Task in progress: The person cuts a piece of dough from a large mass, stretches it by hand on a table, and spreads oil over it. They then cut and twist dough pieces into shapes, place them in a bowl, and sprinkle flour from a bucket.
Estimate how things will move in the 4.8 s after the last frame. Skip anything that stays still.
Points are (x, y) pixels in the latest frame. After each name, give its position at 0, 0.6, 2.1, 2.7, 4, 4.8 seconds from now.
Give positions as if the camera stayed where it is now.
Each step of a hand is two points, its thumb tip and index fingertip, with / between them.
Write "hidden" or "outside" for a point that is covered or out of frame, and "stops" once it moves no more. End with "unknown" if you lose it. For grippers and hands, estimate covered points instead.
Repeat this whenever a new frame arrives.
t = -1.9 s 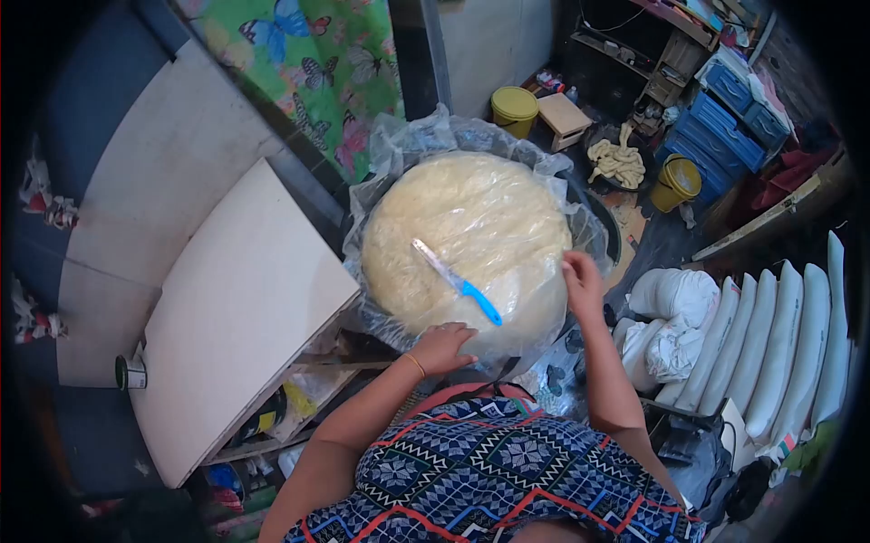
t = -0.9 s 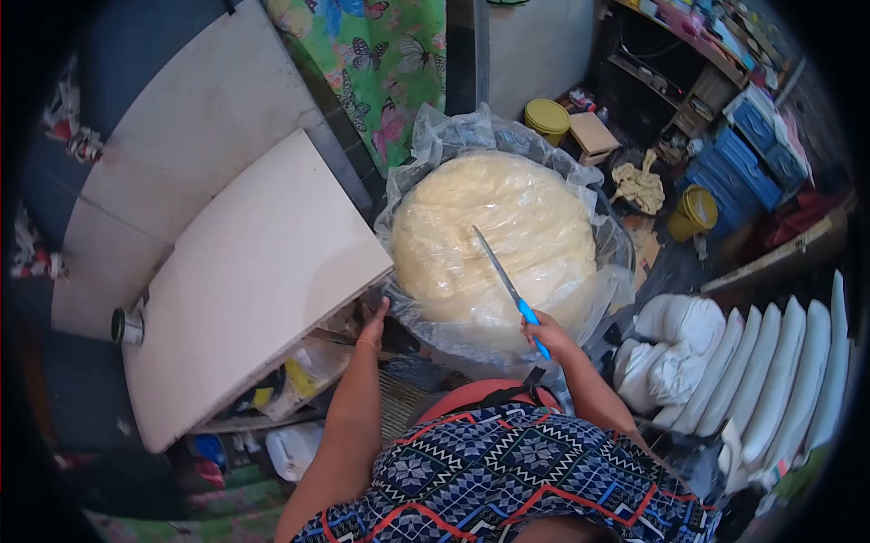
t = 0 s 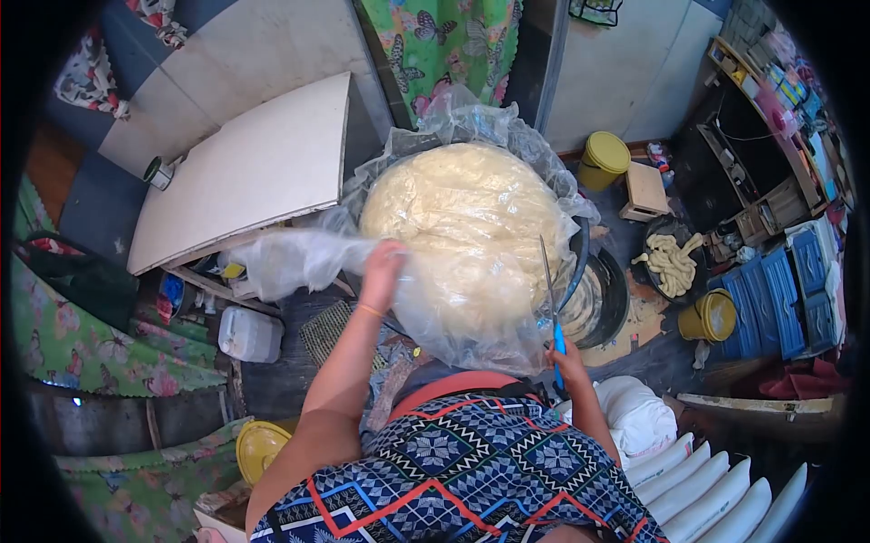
blue-handled knife: (553, 310) (652, 287) (527, 184) (527, 183) (512, 170) (512, 170)
clear plastic sheet: (449, 265) (494, 224) (507, 180) stops
large piece of dough: hidden hidden (420, 238) (414, 218) (422, 182) (419, 228)
left hand: (403, 261)/(406, 254) (436, 206)/(436, 208) (384, 210)/(358, 223) (399, 216)/(377, 208) (367, 188)/(374, 186) (433, 220)/(426, 186)
right hand: (547, 353)/(550, 350) (618, 302)/(626, 301) (540, 212)/(537, 195) (539, 214)/(534, 204) (464, 169)/(466, 164) (451, 309)/(430, 303)

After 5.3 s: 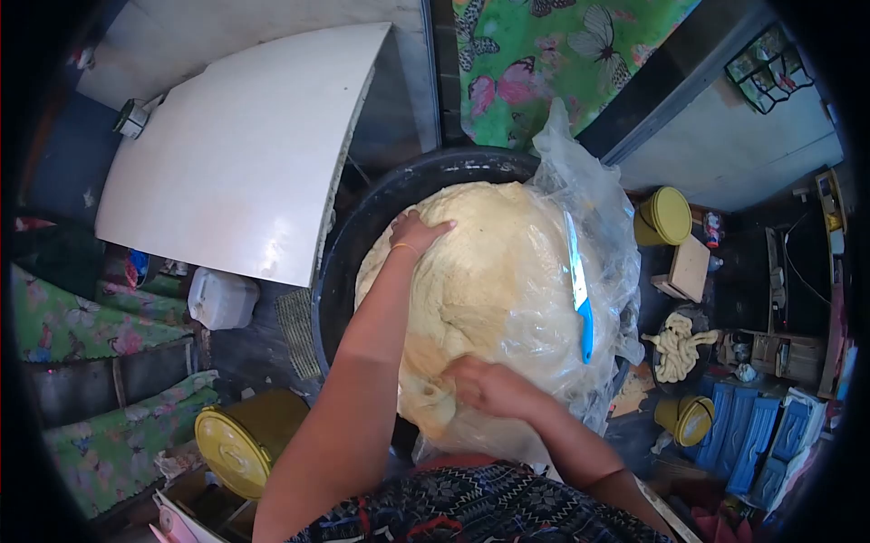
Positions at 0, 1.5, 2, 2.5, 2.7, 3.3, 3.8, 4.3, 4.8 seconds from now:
blue-handled knife: (580, 288) (577, 278) (566, 276) (588, 278) (600, 297) (540, 266) (609, 321) (623, 322) (625, 321)
clear plastic sheet: (571, 299) (571, 299) (571, 299) (571, 299) (571, 299) (584, 322) (611, 329) (612, 332) (605, 313)
large piece of dough: (438, 305) (441, 292) (431, 297) (449, 297) (447, 296) (446, 298) (448, 303) (440, 298) (417, 305)
left hand: (452, 221)/(414, 210) (501, 222)/(464, 197) (495, 320)/(500, 300) (477, 261)/(460, 229) (526, 243)/(507, 215) (499, 288)/(497, 261) (512, 283)/(501, 247) (530, 292)/(524, 273) (528, 278)/(516, 212)
right hand: (463, 396)/(447, 375) (578, 314)/(589, 297) (550, 322)/(551, 313) (570, 313)/(577, 287) (586, 327)/(597, 303) (523, 308)/(525, 291) (590, 346)/(594, 333) (596, 347)/(603, 336) (595, 345)/(601, 337)

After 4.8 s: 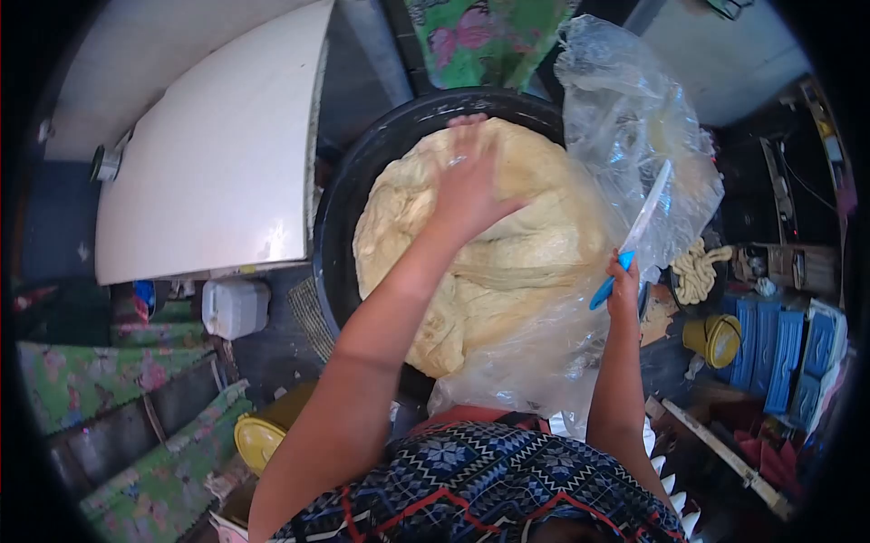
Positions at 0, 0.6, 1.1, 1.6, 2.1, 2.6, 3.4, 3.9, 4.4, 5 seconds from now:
blue-handled knife: (635, 238) (609, 235) (473, 196) (520, 332) (520, 251) (486, 219) (530, 298) (499, 268) (490, 324) (547, 301)
clear plastic sheet: (612, 231) (623, 249) (605, 263) stops
large piece of dough: (415, 251) (430, 257) (411, 260) (416, 271) (424, 263) (411, 265) (417, 278) (401, 278) (396, 289) (398, 288)
left hand: (522, 201)/(495, 136) (480, 219)/(472, 167) (466, 246)/(451, 231) (425, 254)/(428, 236) (480, 220)/(481, 163) (440, 249)/(433, 222) (455, 213)/(421, 164) (445, 281)/(429, 259) (409, 359)/(406, 338) (474, 274)/(437, 225)
right hand: (609, 266)/(613, 257) (600, 272)/(604, 252) (477, 216)/(476, 185) (532, 369)/(534, 337) (520, 275)/(525, 243) (493, 240)/(494, 204) (536, 336)/(542, 293) (500, 287)/(497, 246) (507, 364)/(499, 327) (548, 337)/(555, 294)

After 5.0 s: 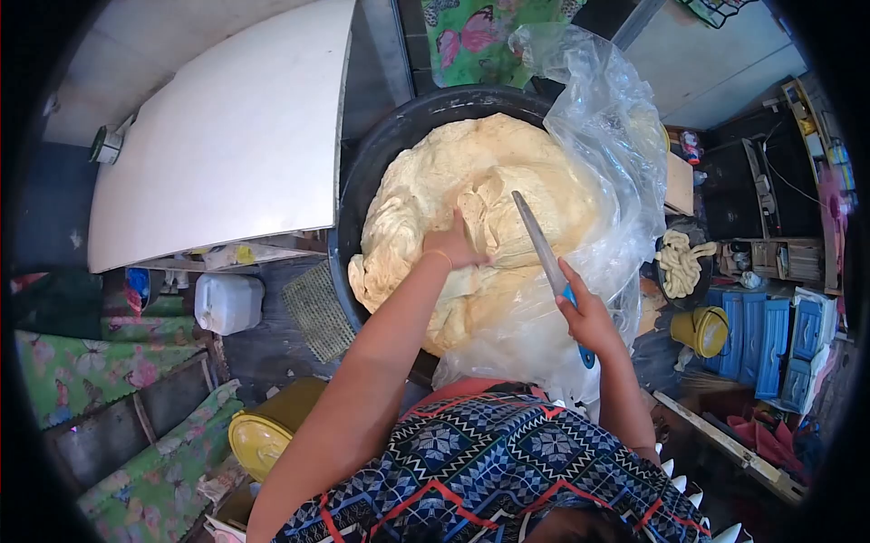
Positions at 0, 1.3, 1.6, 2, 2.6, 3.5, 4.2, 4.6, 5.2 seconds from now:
blue-handled knife: (555, 276) (518, 252) stops
large piece of dough: (411, 269) (404, 282) (421, 267) (436, 250) (434, 231) (637, 501) (94, 349) hidden (160, 171)
left hand: (485, 253)/(448, 208) (428, 303)/(412, 245) (397, 309)/(386, 259) (447, 189)/(441, 167) (425, 216)/(405, 194) (381, 289)/(388, 233) (98, 316)/(100, 288) unknown
right hand: (561, 302)/(565, 263) (434, 314)/(420, 260) (461, 261)/(457, 246) (480, 243)/(466, 240) (455, 248)/(451, 233) unknown

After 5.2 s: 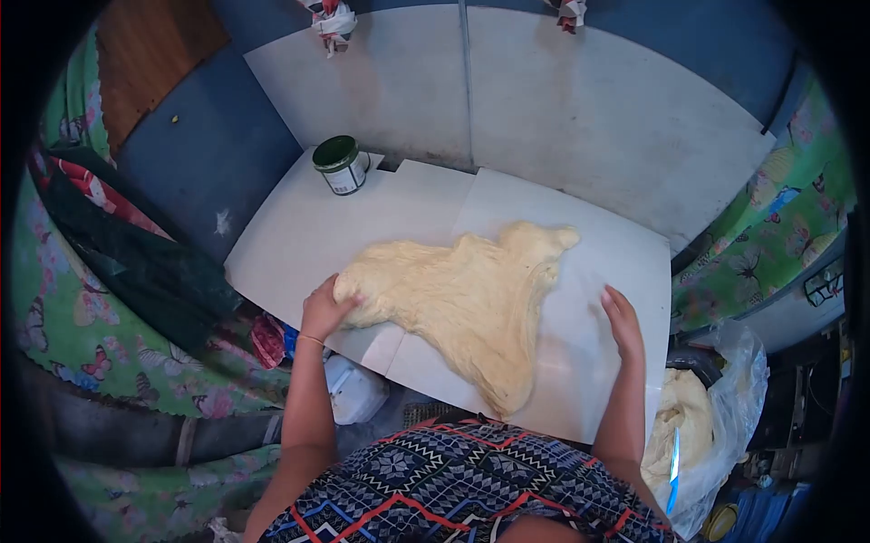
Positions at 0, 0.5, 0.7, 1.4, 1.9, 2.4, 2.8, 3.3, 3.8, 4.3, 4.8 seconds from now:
large piece of dough: (469, 301) (464, 300) (481, 292) (502, 268) (510, 273) (512, 258) (506, 262) (511, 279) (510, 285) (537, 284) (522, 290)
left hand: (353, 288)/(337, 278) (453, 274)/(437, 238) (455, 264)/(441, 245) (520, 229)/(526, 209) (552, 227)/(555, 211) (560, 277)/(564, 242) (528, 344)/(539, 304) (540, 396)/(562, 372) (584, 249)/(580, 238) (600, 218)/(587, 202) (615, 250)/(617, 233)
right hand: (599, 296)/(605, 286) (531, 258)/(550, 245) (599, 283)/(626, 276) (583, 246)/(609, 229) (556, 231)/(576, 221) (565, 256)/(585, 240) (553, 316)/(566, 279) (596, 344)/(597, 329) (608, 279)/(628, 284) (640, 291)/(650, 287) (633, 257)/(647, 258)

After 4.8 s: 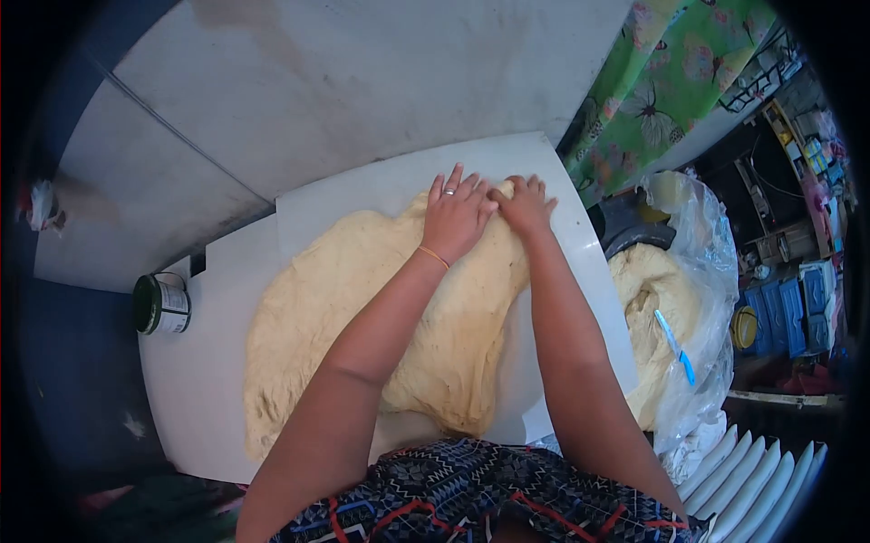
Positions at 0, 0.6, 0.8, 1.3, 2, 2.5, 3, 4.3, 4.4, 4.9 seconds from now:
large piece of dough: (401, 312) (404, 307) (401, 313) (388, 328) (385, 337) (378, 329) (378, 364) (334, 365) (326, 370) (324, 373)
left hand: (482, 198)/(473, 173) (487, 225)/(476, 192) (492, 409)/(486, 342) (464, 419)/(457, 376) (505, 460)/(528, 420) (383, 373)/(368, 349) (376, 456)/(379, 440) (230, 384)/(237, 368) (205, 375)/(209, 357) (239, 421)/(212, 396)
right hand: (510, 186)/(528, 174) (485, 304)/(498, 258) (500, 286)/(514, 244) (501, 367)/(479, 354) (491, 365)/(488, 329) (404, 396)/(406, 348) (464, 456)/(432, 443) (304, 416)/(277, 396) (304, 429)/(271, 412) (273, 439)/(258, 403)

